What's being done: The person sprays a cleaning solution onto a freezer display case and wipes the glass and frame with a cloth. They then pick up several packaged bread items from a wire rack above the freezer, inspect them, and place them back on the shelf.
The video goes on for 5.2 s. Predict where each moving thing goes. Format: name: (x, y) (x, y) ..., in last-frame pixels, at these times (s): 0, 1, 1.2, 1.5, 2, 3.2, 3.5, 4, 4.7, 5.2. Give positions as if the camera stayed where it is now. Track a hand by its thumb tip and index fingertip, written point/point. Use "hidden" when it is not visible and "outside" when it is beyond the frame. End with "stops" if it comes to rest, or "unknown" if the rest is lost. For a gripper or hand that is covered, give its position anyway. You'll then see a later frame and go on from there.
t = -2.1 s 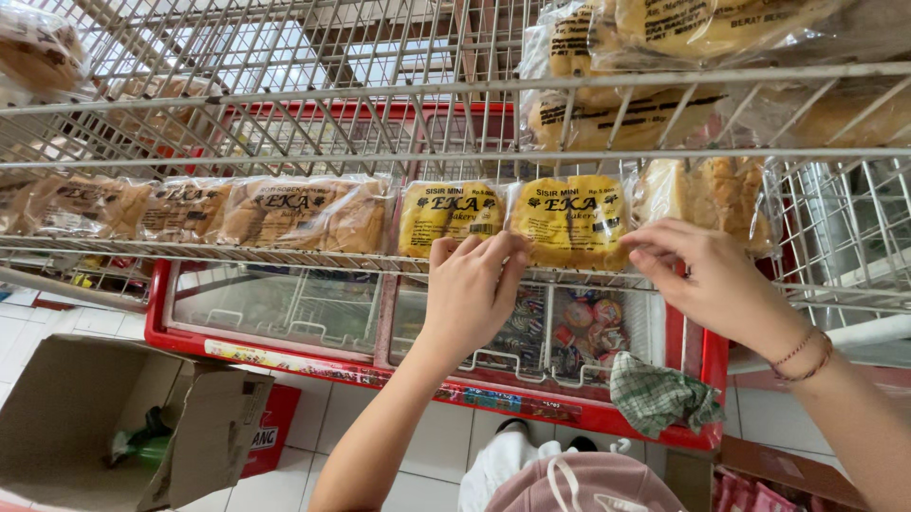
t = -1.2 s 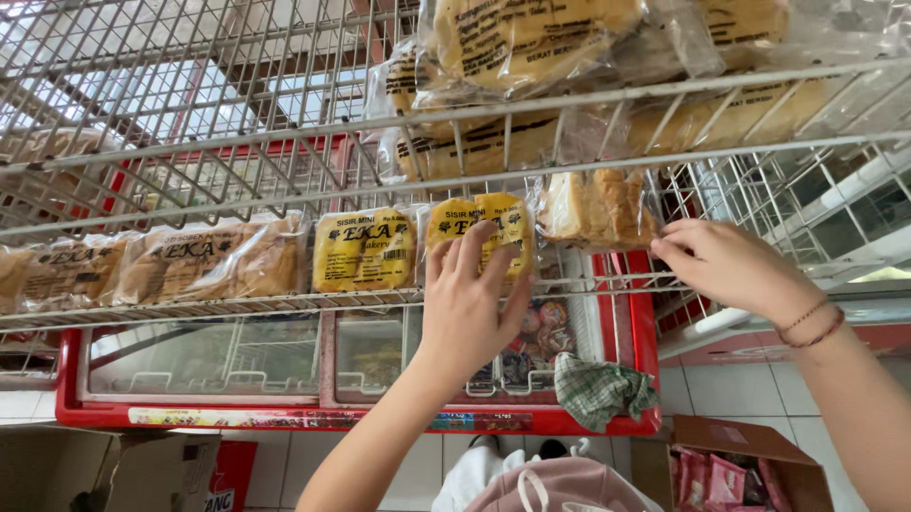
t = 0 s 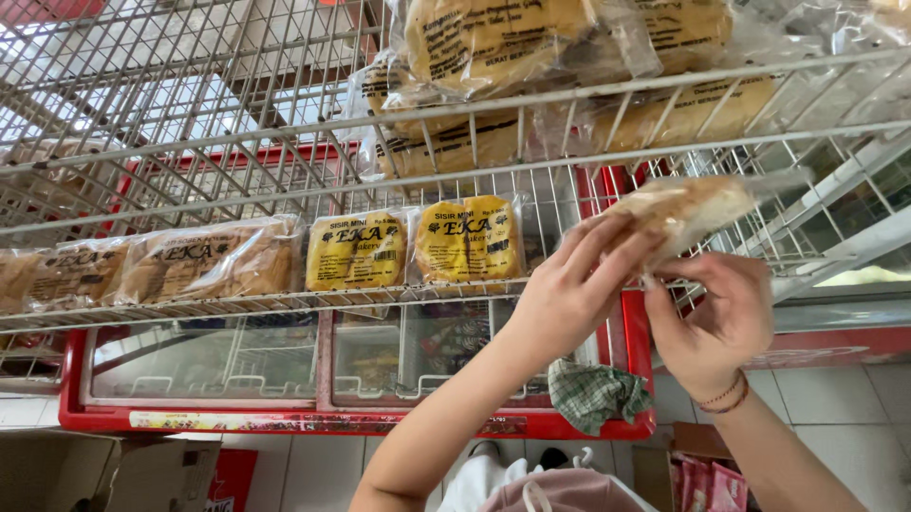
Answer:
pale Sisir Mini bread pack: (683, 216) (642, 278) (615, 262) (613, 243) (611, 233) (591, 232) (591, 232) (591, 232) (591, 232) hidden
left hand: (629, 273)/(655, 224) (585, 363)/(570, 327) (569, 334)/(547, 306) (565, 314)/(554, 274) (558, 263)/(549, 239) (583, 278)/(553, 278) (599, 283)/(544, 287) (603, 296)/(556, 260) (374, 404)/(365, 399) (85, 321)/(74, 312)
right hand: (653, 275)/(700, 251) (700, 346)/(748, 274) (696, 318)/(714, 282) (694, 315)/(705, 270) (684, 247)/(689, 233) (648, 284)/(658, 234) (645, 280)/(651, 236) (648, 276)/(655, 233) (436, 353)/(431, 333) (279, 285)/(321, 281)

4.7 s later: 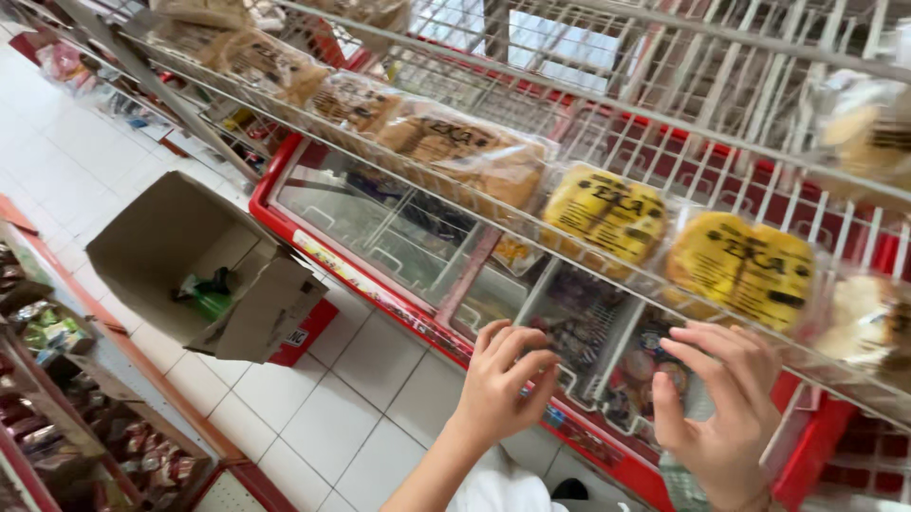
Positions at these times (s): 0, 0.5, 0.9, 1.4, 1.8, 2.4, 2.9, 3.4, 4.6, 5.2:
long golden bread loaf pack: (199, 14) (199, 14) (199, 14) (199, 14) (199, 14) (199, 14) (199, 14) (200, 14) outside outside
left hand: (551, 367)/(551, 358) (362, 148)/(357, 135) (400, 122)/(393, 109) (333, 96)/(321, 103) (332, 98)/(332, 107) (327, 100)/(330, 99) (198, 108)/(184, 82) (152, 18)/(151, 13) outside (111, 17)/outside
right hand: (663, 367)/(672, 345) (515, 205)/(546, 221) (511, 206)/(544, 230) (514, 207)/(545, 228) (521, 200)/(542, 213) (417, 187)/(425, 184) (244, 128)/(249, 128) (197, 77)/(194, 67) (195, 53)/(191, 47) (173, 52)/(171, 45)

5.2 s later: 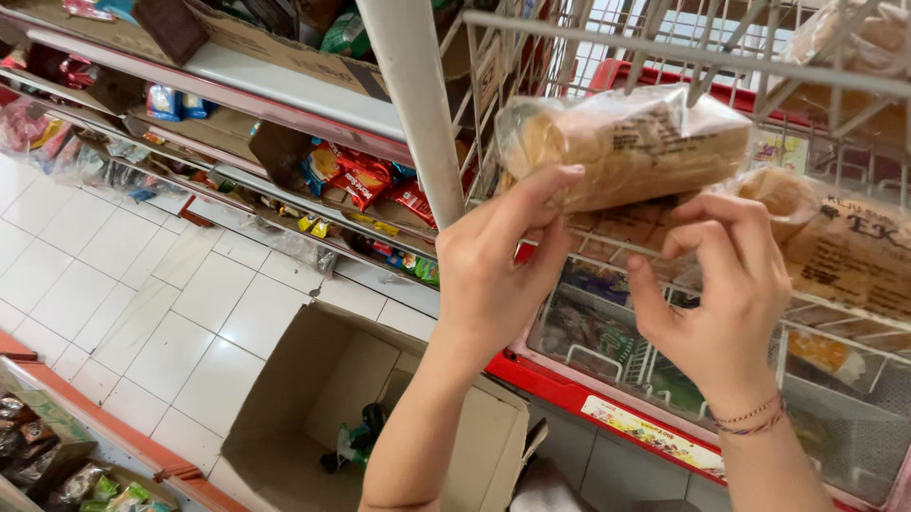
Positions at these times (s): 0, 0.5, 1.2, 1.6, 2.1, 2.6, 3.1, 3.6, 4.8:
long golden bread loaf pack: (629, 149) (606, 181) (633, 187) (606, 181) (606, 168) (583, 173) stops
left hand: (558, 219)/(566, 177) (512, 264)/(534, 199) (513, 245)/(521, 195) (537, 247)/(506, 182) (554, 258)/(506, 181) (565, 250)/(509, 184) (737, 332)/(756, 259) outside outside
right hand: (637, 253)/(671, 253) (641, 233)/(708, 157) (714, 230)/(775, 191) (682, 260)/(744, 199) (631, 290)/(718, 208) (653, 301)/(719, 228) outside outside outside

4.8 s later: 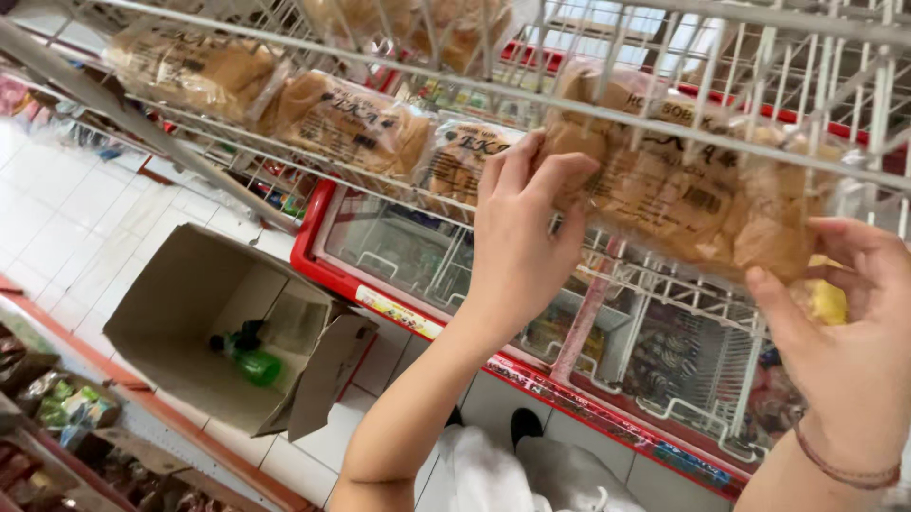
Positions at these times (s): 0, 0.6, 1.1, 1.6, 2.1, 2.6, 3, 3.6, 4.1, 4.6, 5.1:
large Roti Sobek bread pack: (680, 178) (489, 145) (383, 125) (361, 117) stops
yellow Sisir Mini bread pack: (826, 296) (826, 296) (826, 296) (826, 296) (826, 296) (826, 296) (857, 285) (889, 266) (633, 190) (601, 194) (601, 194)
left hand: (576, 206)/(585, 162) (345, 156)/(353, 101) (263, 131)/(258, 78) (340, 175)/(338, 117) (635, 346)/(664, 312) (845, 307)/(808, 314) (803, 292)/(784, 247) (850, 254)/(843, 170) (593, 182)/(580, 121) (756, 266)/(748, 211) outside
right hand: (747, 269)/(808, 224) (520, 196)/(537, 160) (398, 162)/(408, 119) (486, 205)/(529, 159) (795, 380)/(849, 379) outside outside outside (764, 278)/(799, 244) outside outside

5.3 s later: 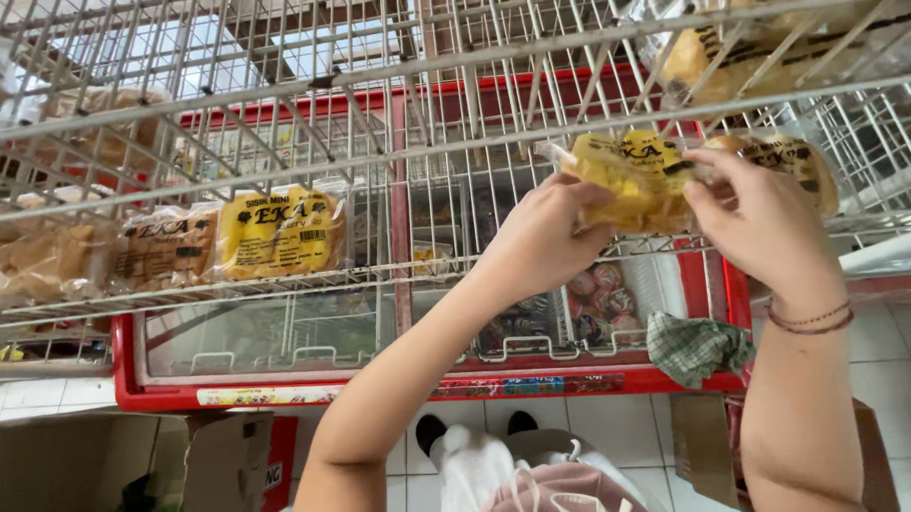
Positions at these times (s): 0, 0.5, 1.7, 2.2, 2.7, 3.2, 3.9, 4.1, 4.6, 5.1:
yellow Sisir Mini bread pack: (633, 179) (329, 189) (245, 224) stops
left hand: (611, 229)/(610, 194) (271, 248)/(274, 230) outside outside outside outside outside outside outside outside
right hand: (688, 190)/(691, 155) (400, 225)/(392, 200) (128, 308)/(108, 262) (76, 79)/(53, 36) (41, 94)/(54, 73) (42, 60)/(48, 74) (89, 88)/(65, 66) outside outside outside

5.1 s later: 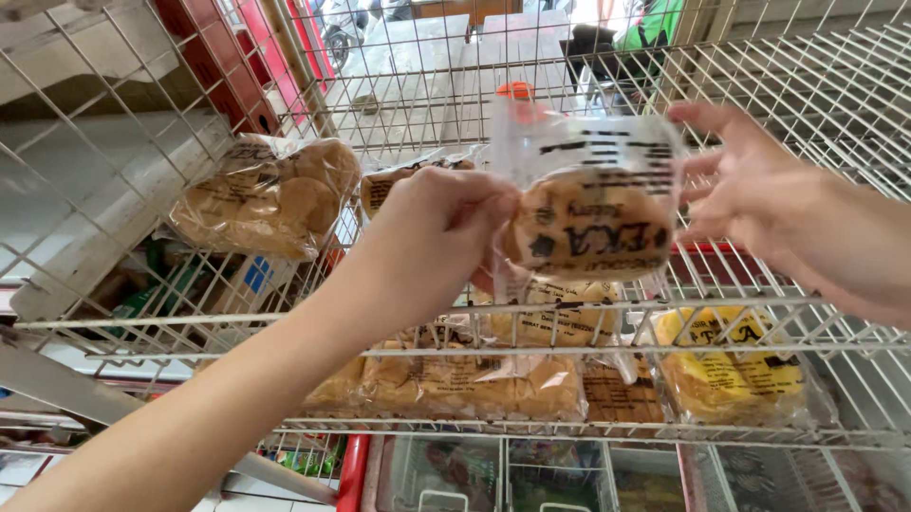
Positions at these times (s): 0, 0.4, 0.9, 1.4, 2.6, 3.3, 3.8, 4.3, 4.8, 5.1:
Pisang Coklat bun pack: (587, 206) (558, 247) (562, 250) (560, 246) hidden hidden hidden (392, 210) stops
Lima Rasa pull-apart bread pack: (266, 195) (266, 195) (266, 195) (266, 195) (293, 188) (290, 186) (300, 259) (220, 242) (223, 243) (228, 239)
left hand: (511, 199)/(523, 231) (495, 237)/(473, 193) (504, 278)/(503, 192) (497, 273)/(513, 190) (222, 236)/(233, 228) (205, 260)/(217, 246) (223, 257)/(229, 247) (253, 288)/(263, 303) (271, 292)/(274, 300) (267, 287)/(283, 293)
right hand: (656, 221)/(646, 120) (615, 275)/(634, 174) (624, 269)/(618, 204) (641, 240)/(621, 191) (376, 246)/(369, 202) (325, 224)/(347, 224) (325, 287)/(327, 290) (400, 228)/(413, 217) (391, 249)/(389, 233) (397, 240)/(396, 229)

